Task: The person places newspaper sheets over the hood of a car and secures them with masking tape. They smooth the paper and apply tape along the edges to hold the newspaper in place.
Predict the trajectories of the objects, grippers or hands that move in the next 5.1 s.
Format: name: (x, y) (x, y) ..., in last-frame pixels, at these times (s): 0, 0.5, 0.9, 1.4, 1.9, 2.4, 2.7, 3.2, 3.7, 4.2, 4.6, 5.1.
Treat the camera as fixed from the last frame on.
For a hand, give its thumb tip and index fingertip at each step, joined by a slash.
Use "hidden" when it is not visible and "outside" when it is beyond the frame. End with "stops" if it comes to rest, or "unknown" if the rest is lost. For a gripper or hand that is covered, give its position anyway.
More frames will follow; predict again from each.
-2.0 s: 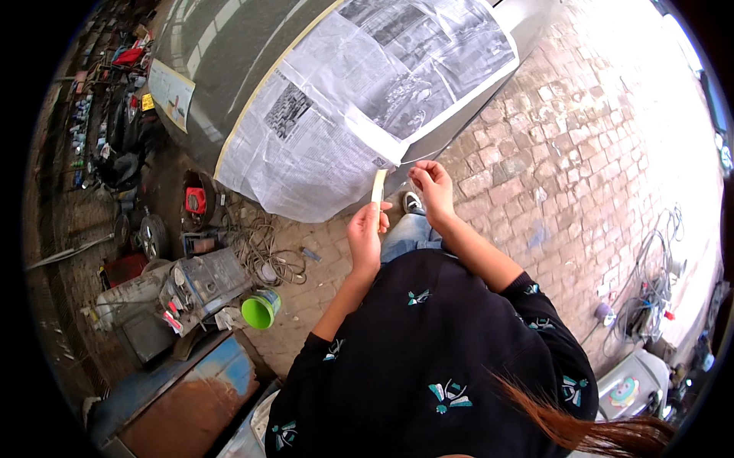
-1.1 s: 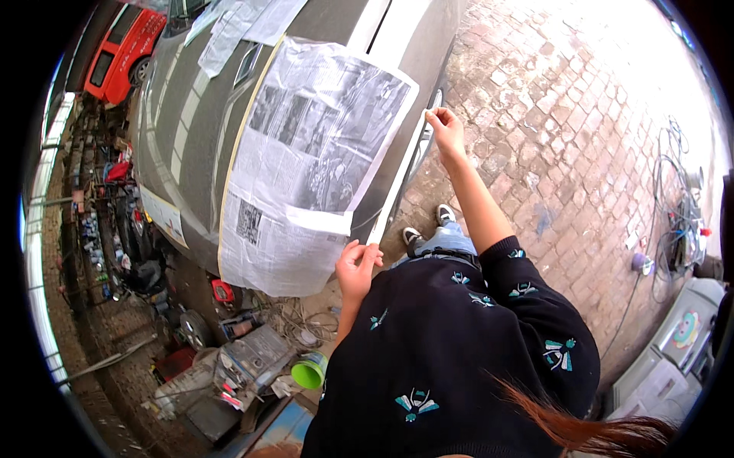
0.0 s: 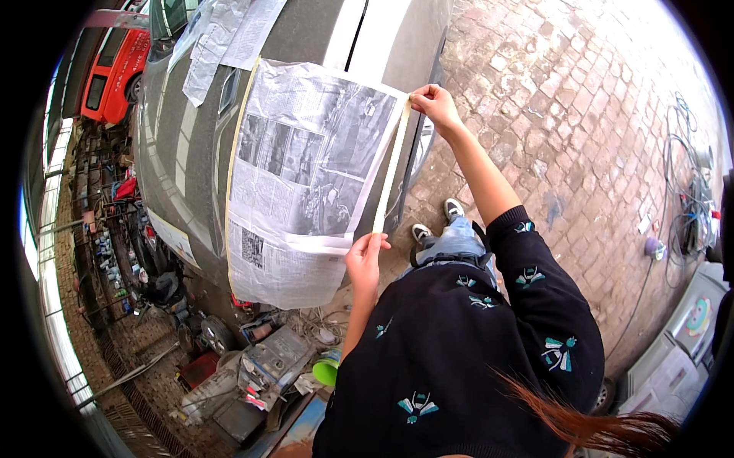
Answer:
roll of masking tape: (376, 230) (372, 217) (363, 212) (367, 230) (364, 266) (352, 260) (354, 258) (353, 260) (352, 259) (351, 260) (350, 257) (357, 286)
left hand: (375, 234)/(383, 234) (377, 224)/(379, 225) (365, 219)/(369, 221) (372, 241)/(370, 240) (366, 275)/(368, 257) (354, 257)/(357, 244) (355, 255)/(358, 243) (352, 250)/(353, 239) (349, 246)/(352, 238) (348, 246)/(350, 238) (345, 245)/(349, 236) (359, 292)/(358, 272)
right hand: (410, 96)/(413, 96) (400, 95)/(402, 96) (395, 96)/(399, 96) (393, 104)/(399, 105) (396, 95)/(399, 97) (393, 94)/(399, 95) (395, 93)/(415, 87) (393, 97)/(400, 94) (395, 98)/(401, 99) (395, 102)/(404, 96) (372, 150)/(394, 123) (348, 214)/(371, 178)

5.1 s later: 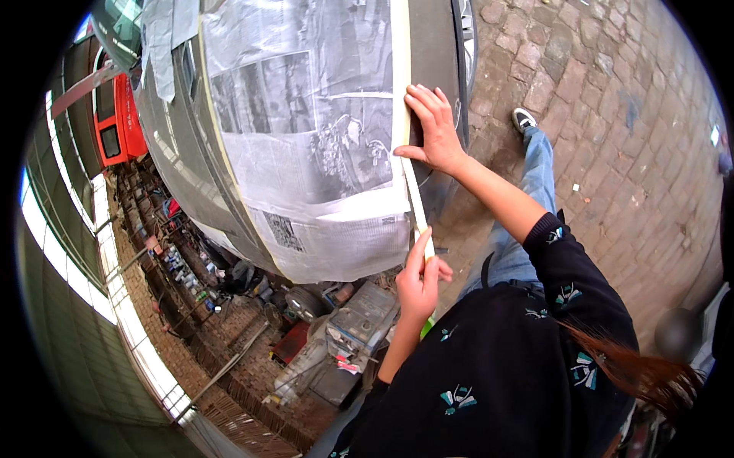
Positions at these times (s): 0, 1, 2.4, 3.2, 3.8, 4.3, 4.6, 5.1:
roll of masking tape: (428, 250) (419, 278) (411, 266) (410, 264) (411, 266) (412, 267) (415, 265) (417, 271)
left hand: (431, 257)/(426, 229) (421, 279)/(423, 258) (413, 268)/(411, 248) (410, 264)/(410, 245) (413, 269)/(411, 250) (414, 269)/(413, 250) (419, 270)/(415, 250) (425, 280)/(418, 261)
right hand: (393, 153)/(410, 96) (410, 193)/(406, 182) (418, 193)/(408, 190) (412, 178)/(403, 183) (410, 171)/(406, 176) (405, 150)/(401, 151) (407, 175)/(405, 176) (407, 184)/(407, 187)

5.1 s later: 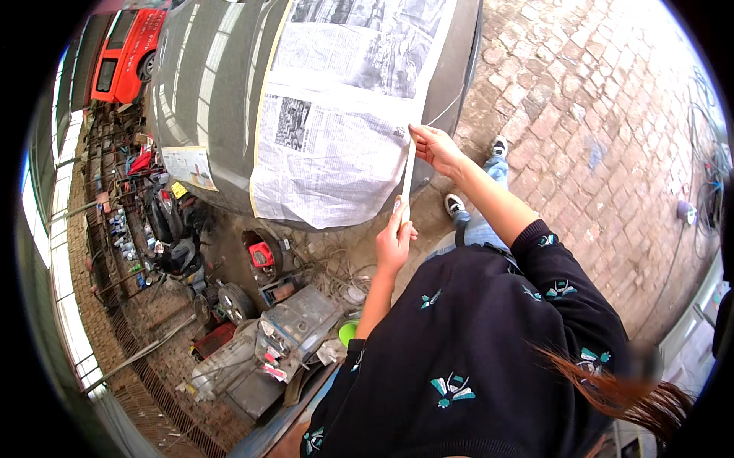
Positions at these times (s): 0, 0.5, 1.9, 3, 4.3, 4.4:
roll of masking tape: (401, 213) (388, 253) (390, 265) (388, 259) (381, 260) (380, 259)
left hand: (408, 224)/(404, 202) (398, 263)/(394, 246) (393, 272)/(392, 252) (390, 265)/(393, 244) (383, 264)/(385, 245) (382, 264)/(385, 244)
right hand: (412, 126)/(410, 131) (410, 135)/(408, 139) (427, 158)/(391, 173) (430, 165)/(391, 172) (425, 166)/(397, 178) (426, 167)/(397, 179)

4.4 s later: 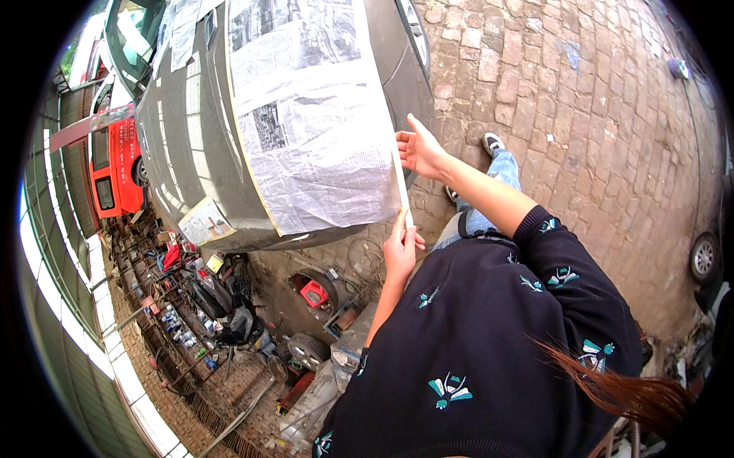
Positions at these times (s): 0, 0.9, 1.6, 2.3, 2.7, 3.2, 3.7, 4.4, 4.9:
right hand: (408, 115)/(388, 139) (388, 85)/(377, 93) (398, 100)/(390, 117) (397, 110)/(387, 122) (395, 122)/(384, 133) (408, 140)/(388, 161) (402, 154)/(396, 161) (399, 120)/(392, 125) (397, 121)/(393, 124)

